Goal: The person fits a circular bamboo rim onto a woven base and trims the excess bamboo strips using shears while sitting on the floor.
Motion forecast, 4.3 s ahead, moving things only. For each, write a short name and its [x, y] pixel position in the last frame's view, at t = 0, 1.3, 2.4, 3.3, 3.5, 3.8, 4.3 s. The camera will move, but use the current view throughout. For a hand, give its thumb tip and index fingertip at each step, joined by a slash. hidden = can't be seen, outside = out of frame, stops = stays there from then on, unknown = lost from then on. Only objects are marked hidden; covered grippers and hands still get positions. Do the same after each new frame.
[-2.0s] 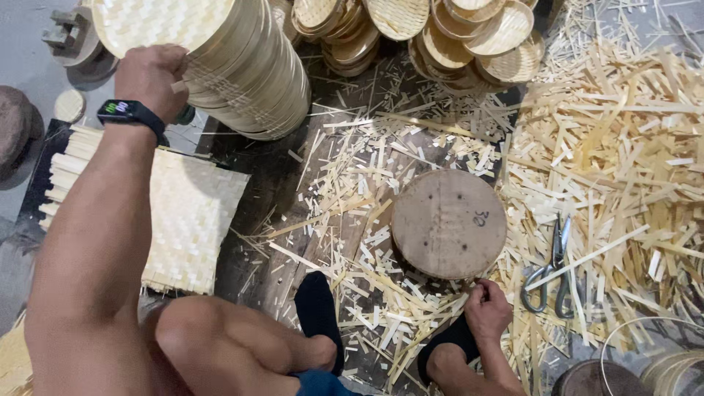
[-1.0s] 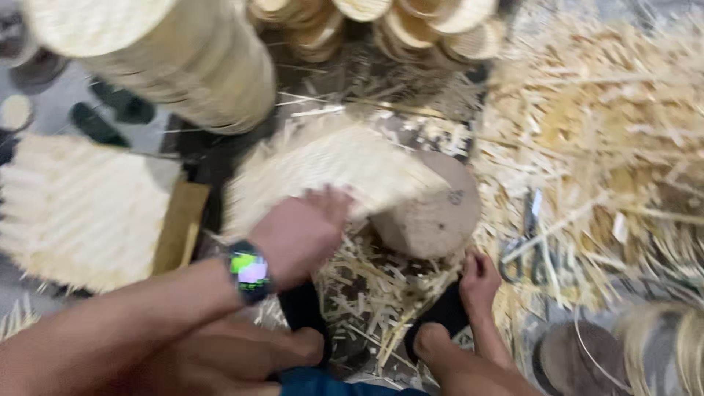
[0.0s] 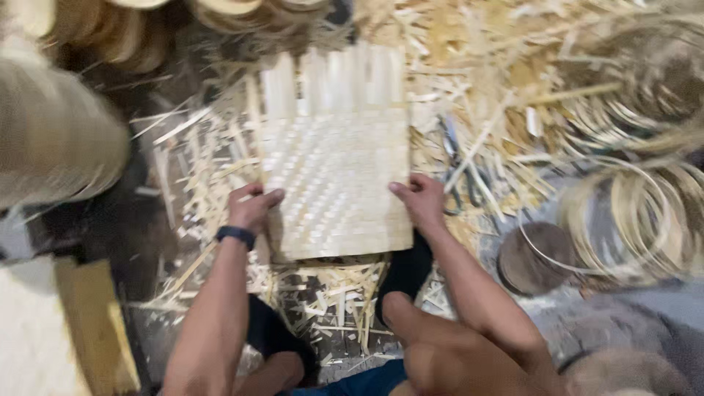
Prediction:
circular bamboo rim: [594, 216] [448, 93] [332, 189] [334, 175] stops
left hand: [278, 192]/[270, 194] [457, 231]/[460, 195] [198, 196]/[225, 210] [263, 195]/[257, 185] [269, 195]/[262, 188] [268, 195]/[263, 190] [275, 196]/[268, 193]
right hand: [391, 186]/[396, 181] [502, 200]/[495, 188] [428, 153]/[416, 189] [389, 172]/[394, 161] [387, 173]/[392, 162] [386, 171]/[394, 164] [391, 171]/[398, 163]

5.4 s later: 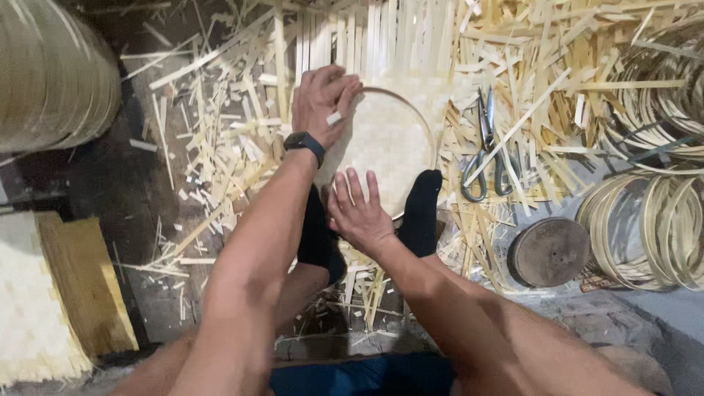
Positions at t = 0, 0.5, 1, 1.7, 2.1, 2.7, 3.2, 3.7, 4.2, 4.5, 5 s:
woven bamboo mat: [376, 143] [385, 128] [368, 151] [367, 152] [366, 158] [382, 150] [377, 116] [371, 173] [360, 163] [354, 169] [359, 180]
circular bamboo rim: [372, 152] [375, 141] [369, 153] [366, 154] [366, 158] [382, 152] [376, 149] [375, 168] [364, 163] [358, 168] [364, 178]
round wooden mold: hidden hidden hidden hidden hidden hidden [378, 156] [376, 167] [364, 164] [359, 168] [365, 178]
left hand: [354, 84]/[352, 75] [357, 73]/[355, 64] [362, 72]/[349, 92] [347, 76]/[342, 86] [317, 103]/[314, 116] [277, 156]/[274, 165] [259, 154]/[278, 159] [322, 143]/[306, 135] [405, 168]/[372, 125] [396, 180]/[329, 132] [392, 209]/[355, 135]
right hand: [329, 216]/[328, 183] [337, 204]/[331, 176] [387, 83]/[385, 82] [404, 87]/[401, 112] [418, 98]/[415, 116] [529, 193]/[528, 185] [477, 159]/[459, 157] [483, 173]/[447, 186] [566, 140]/[557, 142] [485, 177]/[508, 167] [444, 131]/[445, 137]

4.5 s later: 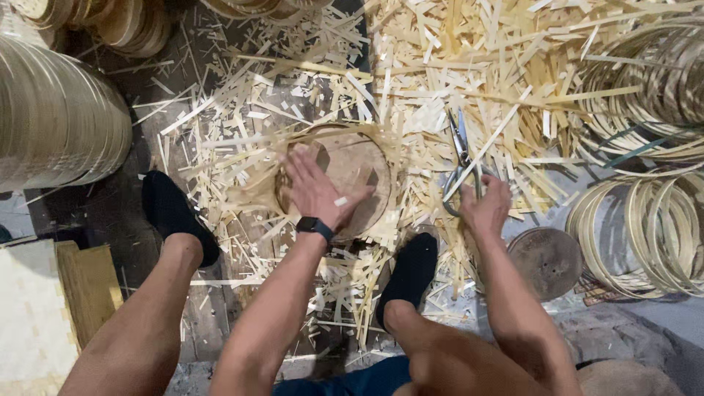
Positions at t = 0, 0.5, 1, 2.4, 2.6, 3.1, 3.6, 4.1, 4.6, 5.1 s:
woven bamboo mat: [330, 184] [335, 194] [343, 191] [342, 181] [344, 183] [339, 187] [344, 188] [342, 188] [343, 188] [341, 198]
circular bamboo rim: [334, 183] [340, 192] [346, 190] [345, 179] [347, 182] [343, 186] [347, 189] [345, 187] [346, 188] [344, 196]
round wooden mold: [334, 183] [340, 192] [346, 190] [345, 179] [347, 182] [343, 186] [347, 188] [345, 187] [346, 188] [344, 196]
metal shears: [463, 165] [463, 165] [467, 172] [460, 183] [460, 224] [419, 197] [417, 175] [414, 189] [404, 164] [410, 169]
left hand: [371, 193]/[305, 151] [369, 221]/[328, 152] [373, 214]/[333, 145] [379, 199]/[321, 139] [379, 193]/[319, 141] [379, 194]/[313, 153] [380, 199]/[318, 151] [378, 199]/[316, 151] [377, 204]/[317, 152] [365, 229]/[333, 154]
right hand: [464, 188]/[487, 177] [410, 144]/[412, 150] [467, 201]/[486, 188] [463, 221]/[472, 207] [449, 233]/[464, 238] [426, 208]/[440, 210] [423, 189]/[442, 180] [414, 198]/[434, 185] [416, 183]/[435, 168] [412, 184]/[436, 163]

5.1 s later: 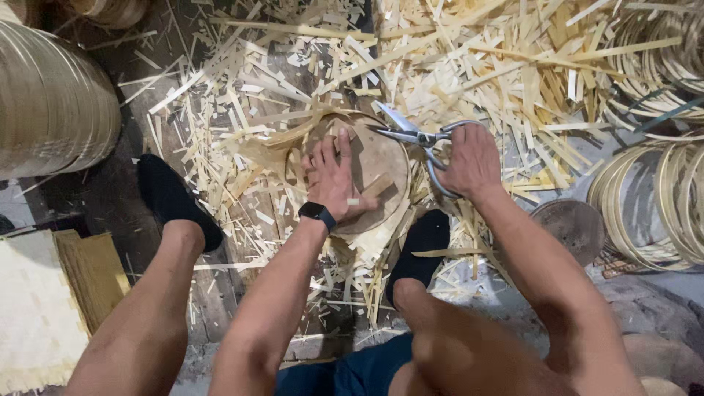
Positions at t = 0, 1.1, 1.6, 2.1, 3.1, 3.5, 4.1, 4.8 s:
circular bamboo rim: [353, 174] [347, 179] [343, 182] stops
round wooden mold: [353, 174] [347, 179] [343, 182] stops
metal shears: [425, 140] [406, 134] [398, 131] [417, 131] [409, 127] [394, 128] [403, 131] [396, 129]
left hand: [377, 208]/[340, 129] [357, 216]/[371, 203] [364, 230]/[357, 210] [384, 171]/[345, 146] [374, 211]/[369, 164] [367, 216]/[373, 170] [358, 219]/[378, 186] [359, 222]/[379, 207]
right hand: [427, 157]/[454, 133] [427, 146]/[442, 133] [419, 141]/[432, 129] [419, 138]/[432, 126] [446, 139]/[444, 136] [431, 140]/[442, 141] [432, 141]/[441, 131] [427, 136]/[439, 129]

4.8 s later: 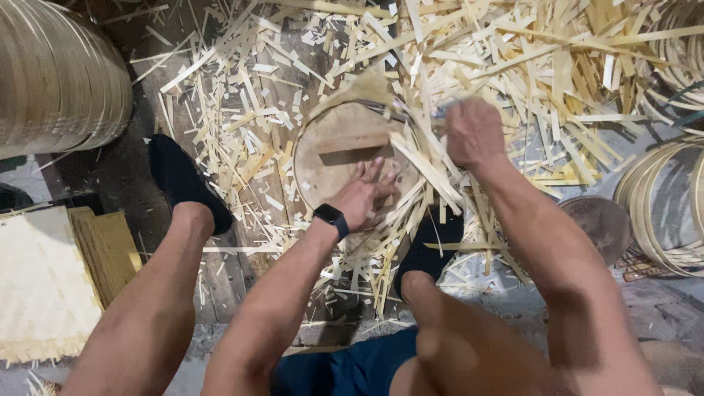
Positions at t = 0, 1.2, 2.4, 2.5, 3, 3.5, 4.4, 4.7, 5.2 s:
woven bamboo mat: [356, 164] [359, 161] [367, 159] [367, 159] [370, 163] [372, 164] [368, 180] [371, 165] [366, 151]
circular bamboo rim: [356, 164] [359, 161] [367, 159] [367, 159] [370, 163] [372, 164] [368, 180] [371, 165] [366, 151]
round wooden mold: [356, 164] [359, 161] [372, 161] [372, 161] [369, 164] [372, 165] [367, 178] [371, 163] [366, 150]
metal shears: [416, 114] [430, 118] [536, 54] [540, 29] [495, 100] stops
bunch of bamboo offcuts: [431, 171] [431, 171] [532, 4] outside hidden hidden hidden hidden hidden
left hand: [373, 209]/[394, 194] [403, 171]/[360, 135] [461, 48]/[460, 26] outside [363, 104]/[355, 103] [371, 103]/[365, 100] [308, 162]/[299, 162] [321, 183]/[321, 188] [337, 193]/[338, 198]
right hand: [448, 123]/[461, 116] [450, 132]/[472, 123] [526, 76]/[549, 81] [536, 52]/[556, 62] [423, 155]/[427, 149] [422, 149]/[427, 148] [421, 184]/[423, 188] [422, 188]/[418, 190] [414, 180]/[411, 182]

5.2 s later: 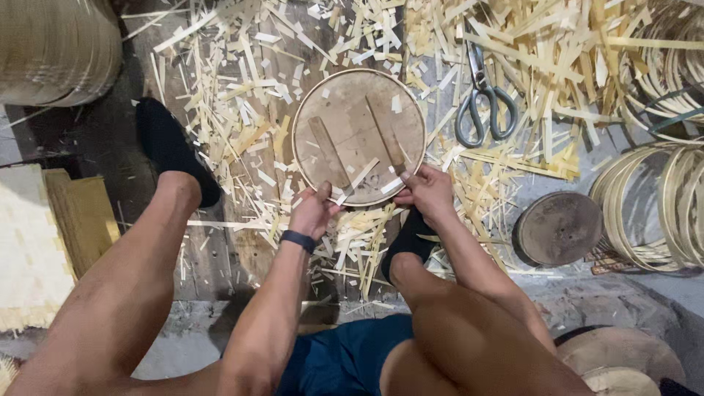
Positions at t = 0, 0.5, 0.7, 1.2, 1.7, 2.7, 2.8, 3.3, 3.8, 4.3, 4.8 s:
woven bamboo mat: [359, 137] [355, 122] [438, 123] [466, 125] [267, 96] [341, 128] [336, 132] outside outside outside outside
circular bamboo rim: [359, 137] [355, 122] [437, 126] [465, 128] [267, 96] [341, 128] [336, 132] outside outside outside outside
round wooden mold: [359, 137] [359, 126] [435, 142] [441, 151] [431, 187] [369, 143] [364, 139] [337, 120] stops
left hand: [325, 182]/[325, 187] [304, 167]/[305, 157] [378, 147]/[373, 116] [420, 138]/[412, 111] [161, 42]/[177, 89] [384, 154]/[374, 129] [404, 176]/[393, 140] outside outside outside [68, 278]/[38, 286]
right hand: [403, 173]/[400, 175] [404, 162]/[412, 146] [399, 146]/[405, 130] [424, 162]/[429, 128] [465, 201]/[452, 159] [420, 200]/[418, 194] [418, 200]/[416, 195] [416, 190]/[413, 183] [411, 184]/[408, 178] [411, 183]/[407, 176] [410, 180]/[406, 172]

